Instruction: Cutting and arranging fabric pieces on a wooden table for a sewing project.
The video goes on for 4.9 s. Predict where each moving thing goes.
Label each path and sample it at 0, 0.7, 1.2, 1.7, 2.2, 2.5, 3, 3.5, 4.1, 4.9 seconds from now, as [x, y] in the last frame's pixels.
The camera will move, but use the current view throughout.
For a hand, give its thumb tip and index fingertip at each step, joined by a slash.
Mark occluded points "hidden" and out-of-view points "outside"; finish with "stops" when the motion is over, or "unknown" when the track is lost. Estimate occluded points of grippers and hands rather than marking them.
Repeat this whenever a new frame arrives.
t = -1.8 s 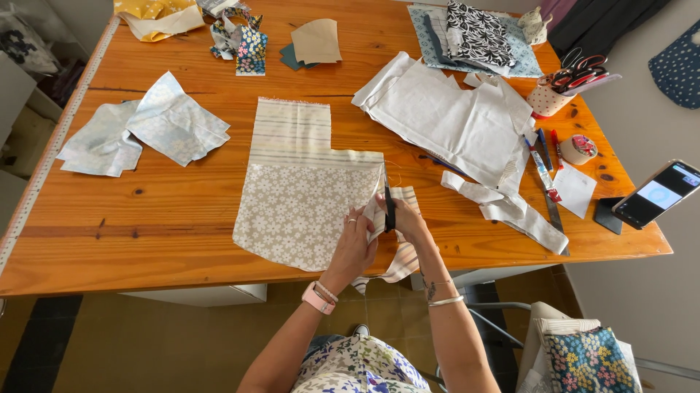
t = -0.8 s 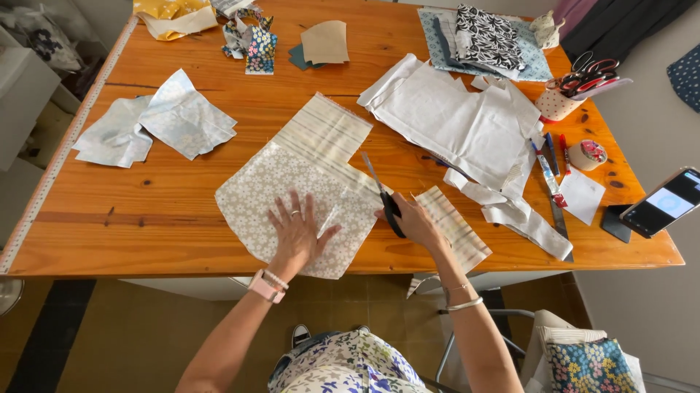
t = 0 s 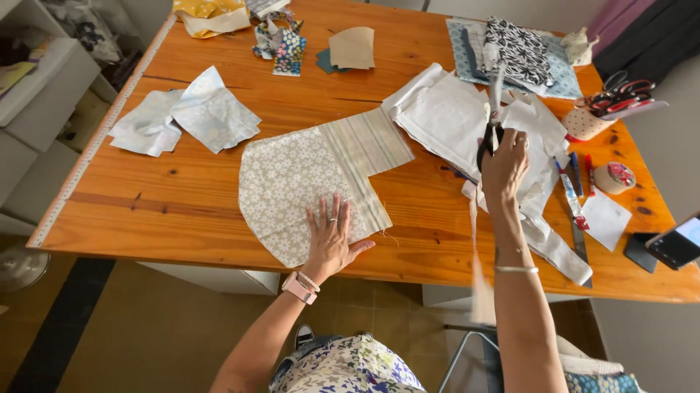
black-handled scissors: [492, 129] [394, 262] [384, 247] [383, 248] [384, 243] [386, 253] [378, 241] [380, 249] [376, 244] [372, 234]
long striped fabric strip: [481, 207] [468, 161] stops
left hand: [377, 246]/[346, 204] [351, 229]/[348, 214] [349, 228]/[349, 203] [346, 232]/[347, 199] [344, 234]/[347, 199] [345, 234]/[348, 200] [345, 238]/[349, 206] [348, 237]/[350, 208] [347, 243]/[352, 209] [354, 249]/[352, 211]
right hand: [481, 139]/[503, 137] [388, 258]/[385, 281] [377, 242]/[378, 264] [377, 245]/[378, 267] [377, 242]/[377, 264] [376, 255]/[380, 271] [369, 239]/[370, 263] [367, 250]/[372, 268] [362, 242]/[368, 261] [358, 234]/[362, 248]

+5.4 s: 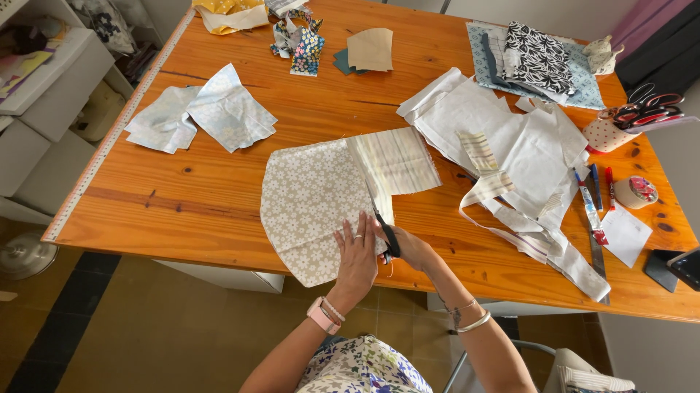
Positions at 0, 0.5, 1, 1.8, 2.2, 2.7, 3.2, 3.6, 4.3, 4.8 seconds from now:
black-handled scissors: [385, 229] [383, 221] [381, 221] [375, 212] [376, 207] [373, 196] [368, 188] [365, 182] stops
L-shaped striped fabric piece: [396, 165] [396, 166] [396, 167] [395, 165] [395, 163] [386, 151] [375, 146] stops
left hand: [374, 253]/[371, 217] [366, 254]/[370, 219] [370, 256]/[370, 219] [379, 256]/[363, 207] [340, 149]/[340, 125] [343, 135]/[339, 137] [338, 125]/[332, 127] [338, 130]/[333, 133] [338, 134]/[331, 134] [337, 122]/[333, 126]
right hand: [377, 221]/[377, 238] [367, 228]/[373, 227] [365, 215]/[371, 232] [359, 207]/[372, 224] [358, 212]/[373, 222] [363, 202]/[367, 207] [355, 191]/[355, 188] [351, 182]/[348, 182] [342, 180]/[351, 186] [356, 186]/[363, 187]

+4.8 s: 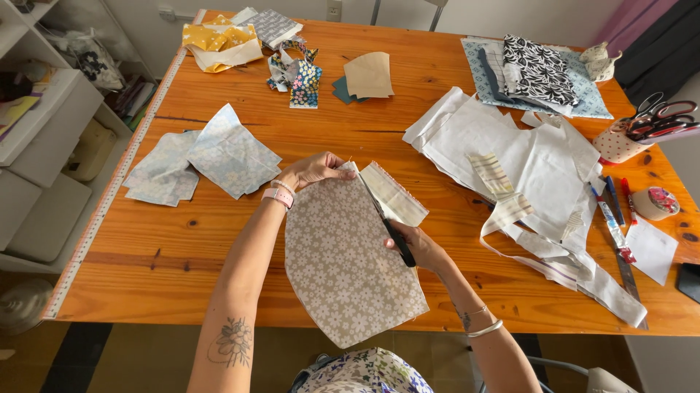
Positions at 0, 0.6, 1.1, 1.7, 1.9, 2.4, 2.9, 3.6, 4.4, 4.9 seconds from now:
black-handled scissors: [392, 231] [386, 225] [381, 219] [374, 214] [374, 211] [403, 214] [431, 221] [661, 247] [587, 142] [572, 200]
beige floral fabric piece: [349, 258] [348, 259] [347, 260] [345, 261] [346, 262] [329, 248] [344, 248] [344, 185] stops
long striped fabric strip: [502, 191] [502, 191] [502, 191] [502, 191] [502, 191] [502, 191] [502, 191] [502, 193] [486, 153] outside
L-shaped striped fabric piece: [395, 196] [394, 198] [394, 202] [396, 203] [396, 203] [399, 208] [422, 225] [629, 235] [496, 69] outside
left hand: [357, 176]/[351, 178] [354, 176]/[351, 179] [361, 174]/[356, 180] [362, 182]/[356, 185] [365, 181]/[360, 186] [321, 159]/[316, 149] [376, 284]/[380, 226] [517, 236]/[524, 204] [533, 81]/[512, 81] outside
right hand: [383, 243]/[389, 241] [371, 235]/[378, 232] [367, 226]/[373, 226] [364, 224]/[368, 219] [363, 217]/[365, 217] [405, 225]/[409, 219] [435, 236]/[440, 228] [626, 254]/[648, 253] [559, 147]/[572, 139] [562, 201]/[585, 204]

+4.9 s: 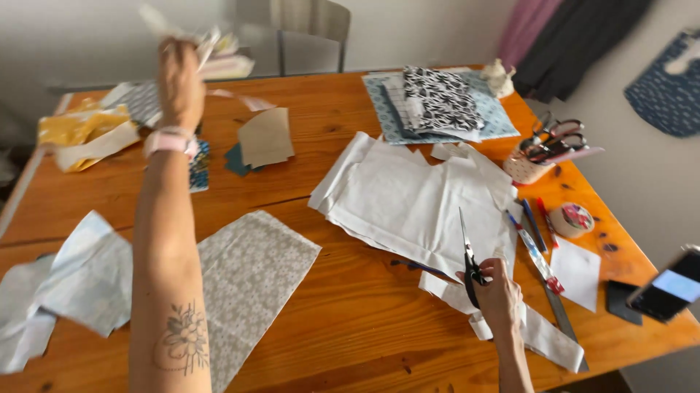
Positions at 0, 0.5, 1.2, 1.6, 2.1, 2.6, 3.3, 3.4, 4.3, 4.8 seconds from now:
black-handled scissors: [470, 265] [526, 280] [536, 290] stops
beige floral fabric piece: [249, 286] [249, 286] [249, 286] [249, 286] [224, 293] [200, 253] [181, 265] [181, 261] [162, 262] [148, 250]
striped fabric panel: hidden hidden hidden hidden hidden hidden hidden hidden [232, 261] [188, 296]
long striped fabric strip: [208, 55] [213, 142] stops
L-shaped striped fabric piece: [222, 60] [177, 151] stops
large white fabric piece: [410, 202] [417, 207] [417, 210] [333, 313] [333, 352] [307, 348] [312, 353] [316, 353] [336, 298] [336, 298]
left hand: [183, 64]/[194, 45] [358, 194]/[338, 178] [376, 195]/[364, 185] [243, 389]/[234, 385] [200, 331]/[146, 333] [133, 211]/[124, 214] [276, 254]/[256, 244] [268, 246]/[253, 241] [223, 249]/[229, 250] [120, 251]/[79, 249]
right hand: [458, 272]/[483, 269] [532, 299]/[541, 293] [429, 298]/[451, 258] [430, 373]/[400, 356] outside/[323, 353] outside/[291, 352] [286, 372]/[276, 330] [293, 369]/[281, 330] [244, 232]/[244, 229] [156, 243]/[170, 241]

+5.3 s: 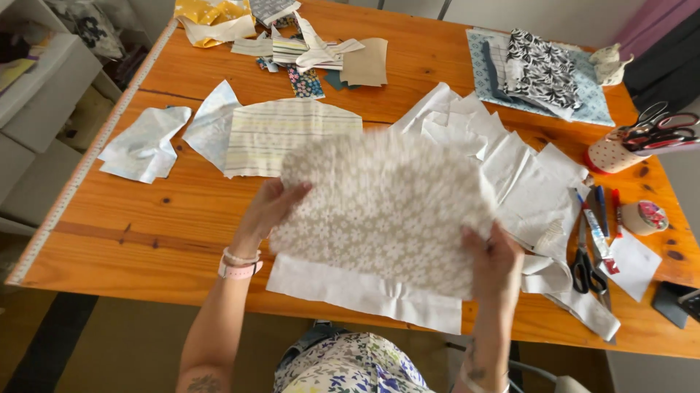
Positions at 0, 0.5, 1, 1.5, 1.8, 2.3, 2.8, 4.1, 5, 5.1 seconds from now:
black-handled scissors: [584, 262] [584, 262] [584, 262] [584, 262] [584, 262] [584, 262] [584, 262] [583, 247] [508, 369] [476, 392]
beige floral fabric piece: [383, 213] [369, 260] [366, 267] [366, 269] [366, 270] [374, 269] [377, 267] [369, 266] [376, 275] [375, 278]
left hand: [308, 189]/[302, 200] [304, 227]/[296, 229] [300, 248]/[285, 228] [296, 248]/[283, 234] [296, 247]/[284, 237] [316, 242]/[318, 235] [347, 258]/[336, 227] [450, 347]/[440, 291] [447, 355]/[455, 308] [443, 357]/[450, 311]
right hand: [466, 232]/[471, 232] [435, 273]/[435, 251] [433, 275]/[437, 258] [436, 278]/[435, 265] [438, 278]/[437, 263] [439, 277]/[438, 262] [439, 273]/[436, 262] [587, 270]/[585, 266] outside/[504, 377] outside

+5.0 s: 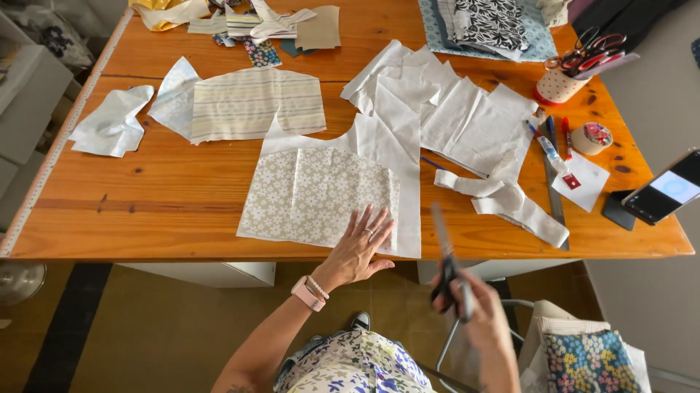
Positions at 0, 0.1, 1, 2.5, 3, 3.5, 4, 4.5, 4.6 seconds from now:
black-handled scissors: [450, 271] [420, 296] [390, 308] [385, 279] [385, 276] [384, 253] [383, 256] [384, 241] [382, 234]
left hand: [394, 266]/[394, 221] [390, 268]/[390, 224] [383, 259]/[392, 229] [371, 250]/[390, 220] [371, 245]/[388, 209] [369, 248]/[387, 207] [380, 208]/[383, 177] [380, 192]/[390, 173] [380, 192]/[390, 173]
right hand: [454, 286]/[440, 271] [424, 313]/[410, 292] [394, 313]/[381, 297] [389, 270]/[377, 276] [386, 269]/[378, 278] [389, 245]/[377, 261] [385, 250]/[379, 263] [389, 235]/[381, 252] [387, 228]/[380, 247]

